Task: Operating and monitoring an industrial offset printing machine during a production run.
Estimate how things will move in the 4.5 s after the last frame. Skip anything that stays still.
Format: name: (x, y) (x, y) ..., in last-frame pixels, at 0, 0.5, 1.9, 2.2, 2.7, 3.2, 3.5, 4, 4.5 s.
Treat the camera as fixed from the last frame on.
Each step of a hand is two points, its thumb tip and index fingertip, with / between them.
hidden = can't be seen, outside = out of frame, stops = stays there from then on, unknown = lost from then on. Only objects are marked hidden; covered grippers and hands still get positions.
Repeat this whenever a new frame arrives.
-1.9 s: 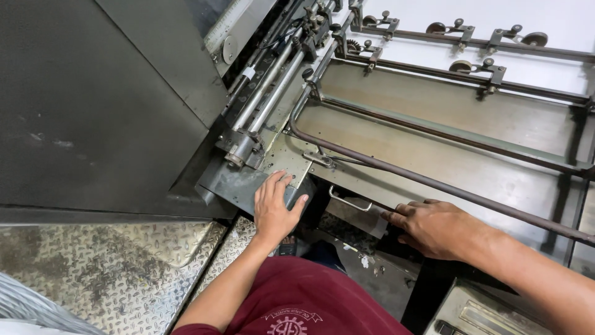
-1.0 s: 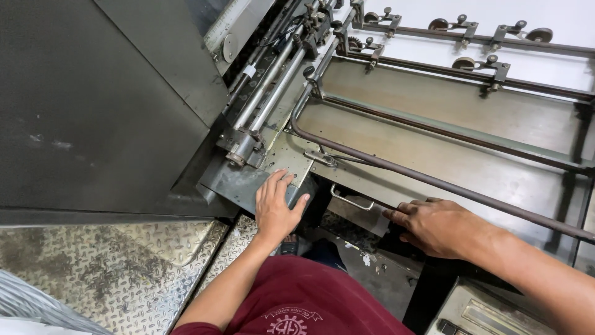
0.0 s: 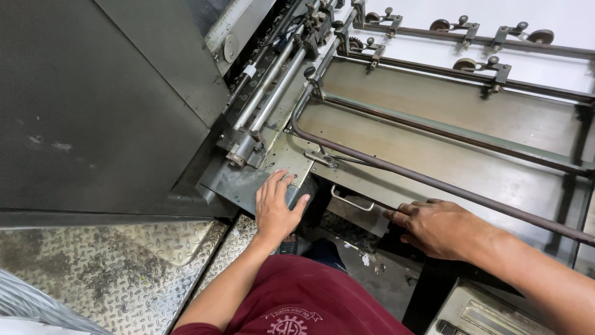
left hand: (305, 197)/(291, 176) (305, 197)/(291, 176) (305, 197)/(291, 176) (306, 196)/(292, 176) (307, 195)/(294, 173) (314, 189)/(299, 170) stops
right hand: (404, 236)/(386, 211) (405, 237)/(387, 209) (408, 237)/(389, 209) (406, 235)/(389, 209) (407, 239)/(392, 214) (400, 212)/(416, 211) (420, 226)/(413, 212) (419, 224)/(412, 214) (418, 226)/(405, 209)

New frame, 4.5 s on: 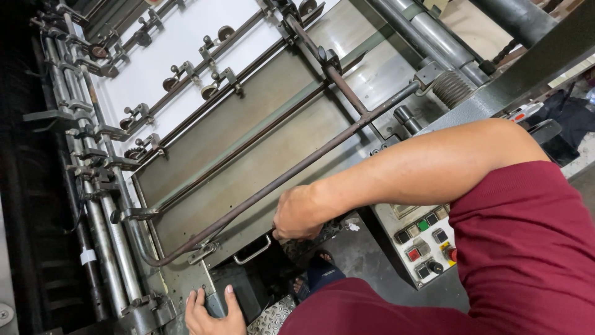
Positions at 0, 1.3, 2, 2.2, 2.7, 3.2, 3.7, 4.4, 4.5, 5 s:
right hand: (301, 235)/(286, 232) (299, 237)/(289, 228) (291, 239)/(291, 227) (297, 238)/(287, 229) (297, 237)/(284, 233) (296, 236)/(282, 233) (295, 236)/(283, 232) (294, 237)/(283, 232) (293, 237)/(282, 232) (288, 237)/(282, 231)

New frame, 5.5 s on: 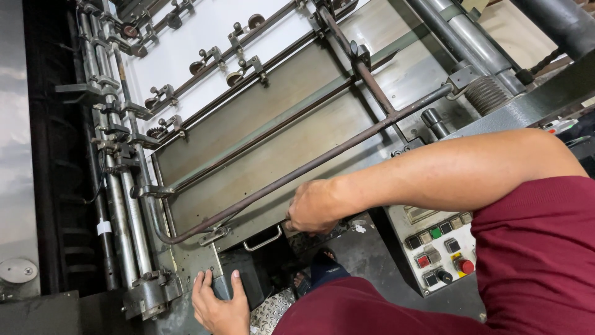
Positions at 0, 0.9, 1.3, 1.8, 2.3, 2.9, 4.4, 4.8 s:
left hand: (236, 273)/(209, 272) (236, 273)/(209, 272) (235, 272)/(208, 271) (236, 273)/(209, 271) (234, 273)/(208, 272) (233, 274)/(206, 272) (226, 284)/(200, 280) (222, 286)/(200, 281)
right hand: (310, 230)/(298, 223) (311, 231)/(299, 223) (312, 231)/(298, 224) (312, 233)/(298, 224) (308, 231)/(299, 222) (309, 234)/(296, 224) (309, 236)/(289, 235) (312, 234)/(295, 232)

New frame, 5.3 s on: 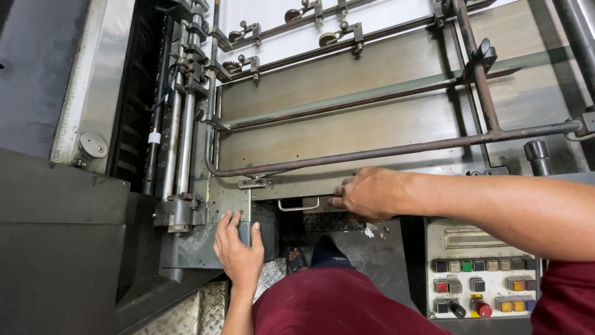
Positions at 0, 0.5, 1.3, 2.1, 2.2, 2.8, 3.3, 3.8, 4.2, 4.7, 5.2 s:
right hand: (357, 211)/(335, 201) (356, 209)/(333, 201) (356, 209)/(332, 201) (355, 206)/(335, 200) (355, 206)/(333, 200) (352, 227)/(332, 206) (353, 224)/(333, 206) (350, 227)/(332, 206) (353, 224)/(332, 206) (356, 221)/(333, 206) (359, 217)/(333, 206)

